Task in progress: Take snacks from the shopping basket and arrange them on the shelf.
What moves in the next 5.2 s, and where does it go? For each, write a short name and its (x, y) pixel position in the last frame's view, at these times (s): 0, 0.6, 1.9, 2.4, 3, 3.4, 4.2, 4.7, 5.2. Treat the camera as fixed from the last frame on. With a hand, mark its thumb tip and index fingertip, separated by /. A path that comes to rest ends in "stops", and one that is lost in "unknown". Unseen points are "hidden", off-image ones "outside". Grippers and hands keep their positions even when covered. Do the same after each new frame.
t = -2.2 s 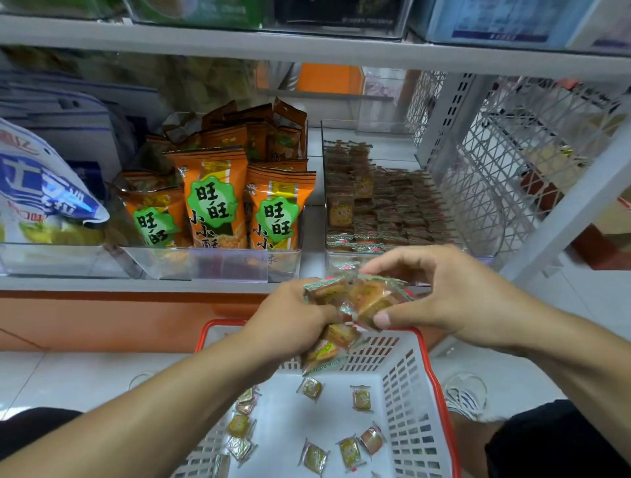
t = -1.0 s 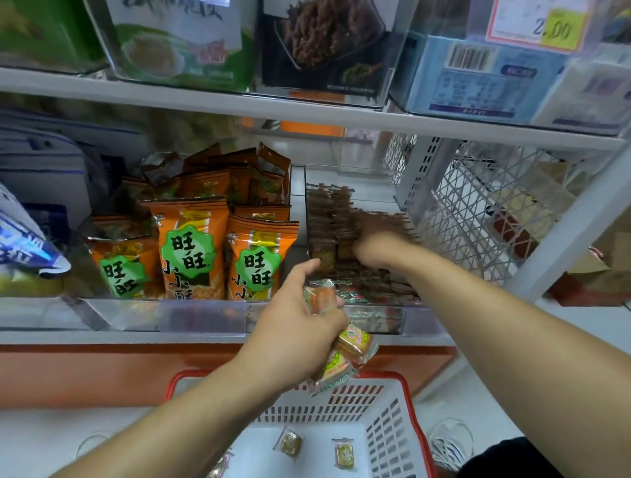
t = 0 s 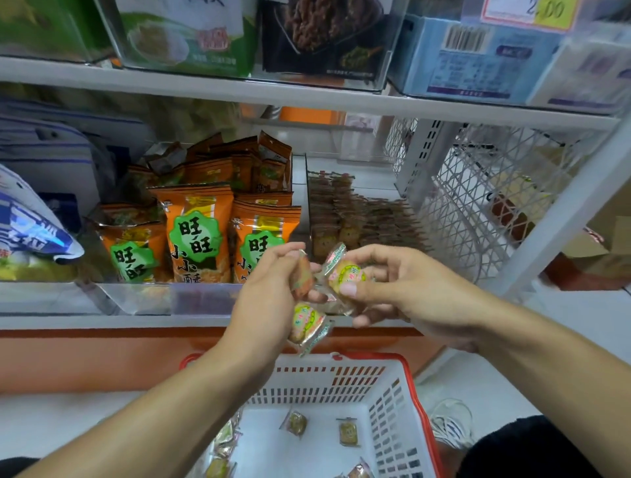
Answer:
bunch of small wrapped biscuits: (320, 296) (321, 305) (347, 271) (340, 302) (372, 190) (359, 189) hidden hidden hidden
left hand: (293, 251)/(310, 243) (286, 259)/(308, 251) (321, 277)/(318, 269) (313, 252)/(364, 282) (387, 314)/(375, 239) (389, 329)/(376, 252) (356, 364)/(355, 357) outside/(237, 475) outside/(241, 469)
right hand: (344, 292)/(334, 269) (328, 326)/(324, 294) (356, 274)/(320, 252) (337, 328)/(322, 268) (376, 197)/(371, 179) (366, 199)/(360, 177) (364, 255)/(352, 258) outside outside

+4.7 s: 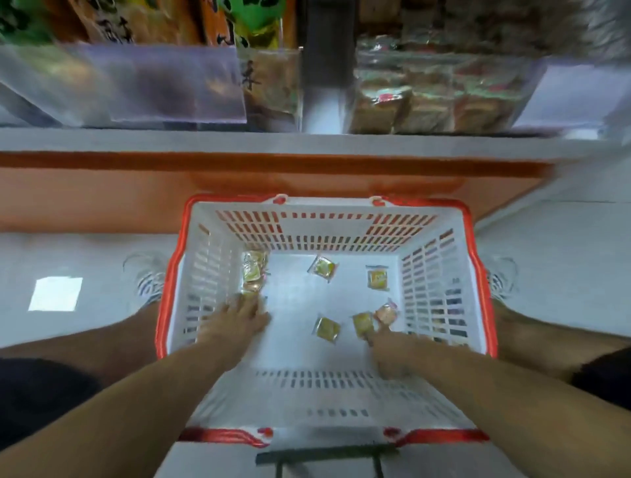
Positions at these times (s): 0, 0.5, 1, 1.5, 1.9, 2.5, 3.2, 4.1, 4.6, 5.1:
bunch of small wrapped biscuits: (364, 323) (363, 323) (354, 341) (318, 329) (323, 342) (573, 39) outside outside hidden outside
bunch of small wrapped biscuits: (247, 320) (253, 303) (285, 325) (302, 334) (308, 348) hidden hidden hidden hidden hidden
left hand: (233, 338)/(265, 306) (249, 319)/(269, 301) (287, 334)/(280, 325) (290, 359)/(302, 321) (297, 353)/(301, 346) (409, 120)/(424, 135) (431, 16)/outside outside unknown
right hand: (376, 368)/(370, 335) (375, 352)/(370, 331) (358, 358)/(354, 334) (318, 345)/(320, 323) (332, 362)/(326, 340) (503, 139)/(502, 31) outside outside unknown

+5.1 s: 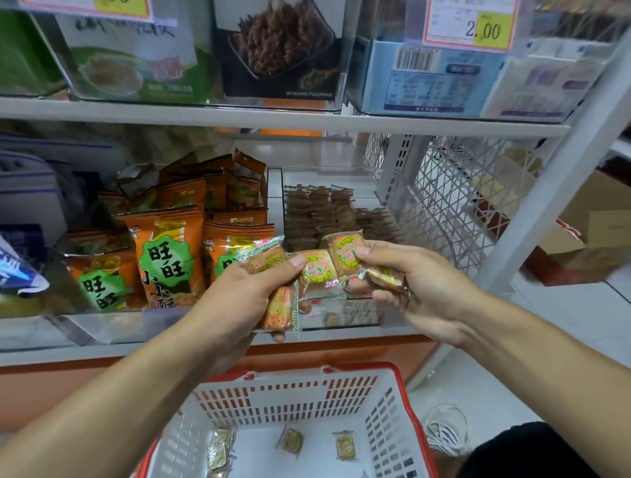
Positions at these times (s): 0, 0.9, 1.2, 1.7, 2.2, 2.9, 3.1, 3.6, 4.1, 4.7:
bunch of small wrapped biscuits: (353, 261) (353, 328) (352, 338) (346, 281) (369, 225) (352, 222) (353, 222) (349, 223) (344, 226) (344, 226)
bunch of small wrapped biscuits: (272, 286) (288, 326) (299, 346) (289, 305) (300, 291) (302, 293) (302, 293) (300, 301) (307, 291) (318, 286)
left hand: (308, 258)/(316, 272) (332, 301)/(332, 320) (352, 340)/(332, 358) (329, 285)/(327, 292) (321, 249)/(331, 269) (321, 253)/(332, 279) (322, 251)/(332, 278) (334, 273)/(338, 291) (268, 254)/(296, 259) (292, 263)/(302, 237)
right hand: (353, 257)/(343, 251) (347, 330)/(339, 315) (343, 344)/(340, 325) (351, 297)/(344, 276) (362, 244)/(366, 219) (355, 235)/(349, 205) (348, 232)/(349, 202) (328, 213)/(331, 188) (329, 296)/(317, 275) (322, 296)/(300, 290)

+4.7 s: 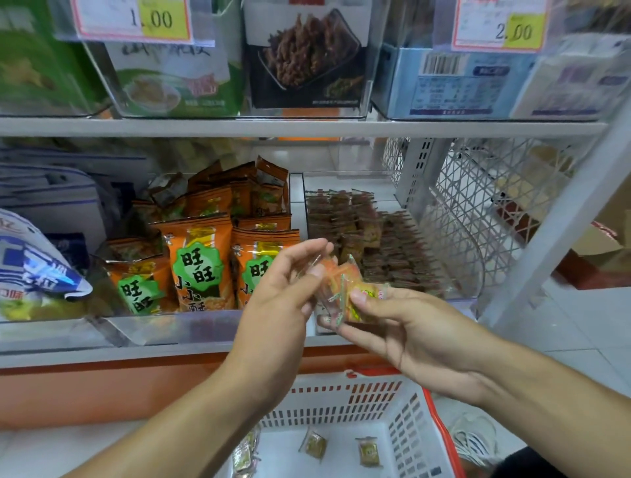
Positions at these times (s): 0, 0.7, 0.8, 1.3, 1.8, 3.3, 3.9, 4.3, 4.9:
bunch of small wrapped biscuits: (345, 291) (352, 292) (359, 278) (328, 299) (353, 336) (363, 241) (370, 247) stops
left hand: (319, 268)/(328, 243) (334, 272)/(321, 237) (332, 269)/(316, 244) (303, 254)/(332, 257) (356, 274)/(365, 291) (350, 244)/(345, 212) (344, 283)/(354, 220) (394, 321)/(361, 270) (391, 276)/(349, 242)
right hand: (350, 301)/(326, 295) (347, 295)/(329, 273) (347, 302)/(352, 252) (344, 338)/(339, 294) (341, 352)/(322, 325) (373, 250)/(364, 206) (397, 246)/(380, 217) (374, 260)/(378, 235) (377, 254)/(376, 232)

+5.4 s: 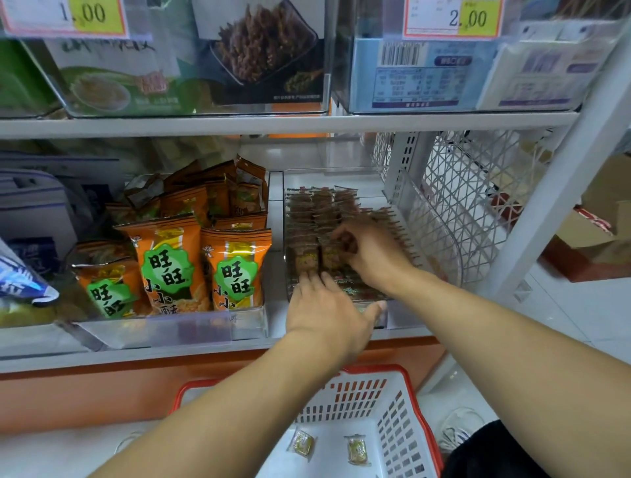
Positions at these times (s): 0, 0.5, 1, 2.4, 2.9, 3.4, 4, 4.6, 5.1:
bunch of small wrapped biscuits: (357, 450) (357, 450) (357, 450) (357, 450) (357, 450) (344, 449) (293, 450) (298, 449) (332, 318)
bunch of small wrapped biscuits: (230, 451) (230, 451) (230, 451) (230, 451) (230, 451) (242, 435) (249, 457) (250, 458) (255, 355)
left hand: (378, 299)/(317, 269) (385, 311)/(313, 268) (391, 313)/(341, 247) (360, 384)/(361, 354) outside/(236, 452) (242, 469)/(234, 444) outside/(254, 471) (283, 432)/(304, 426) (294, 334)/(308, 302)
right hand: (336, 258)/(331, 240) (343, 251)/(331, 236) (374, 242)/(365, 218) (352, 255)/(335, 256) outside (337, 460)/(353, 443) (295, 456)/(296, 447) outside/(294, 436) (315, 338)/(299, 308)

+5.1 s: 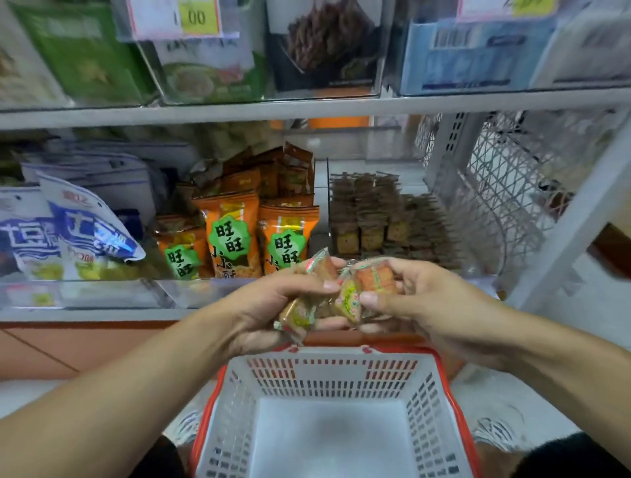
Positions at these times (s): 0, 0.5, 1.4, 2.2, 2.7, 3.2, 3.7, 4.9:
bunch of small wrapped biscuits: (375, 283) (393, 241) (389, 259) (376, 317) (394, 312) (416, 190) (408, 187) hidden
bunch of small wrapped biscuits: (315, 296) (331, 279) (322, 279) (319, 312) (333, 306) (366, 262) (365, 262) (340, 276)
left hand: (340, 295)/(352, 270) (351, 286)/(360, 261) (339, 282)/(352, 259) (345, 332)/(377, 311) (375, 307)/(394, 301) (400, 253)/(400, 244) (400, 257)/(401, 247) (375, 261)/(370, 253)
right hand: (359, 300)/(344, 276) (378, 252)/(371, 234) (391, 275)/(376, 242) (387, 326)/(354, 281) (400, 336)/(369, 285) (420, 199)/(424, 181) (407, 191)/(410, 170) (415, 221)/(412, 203)

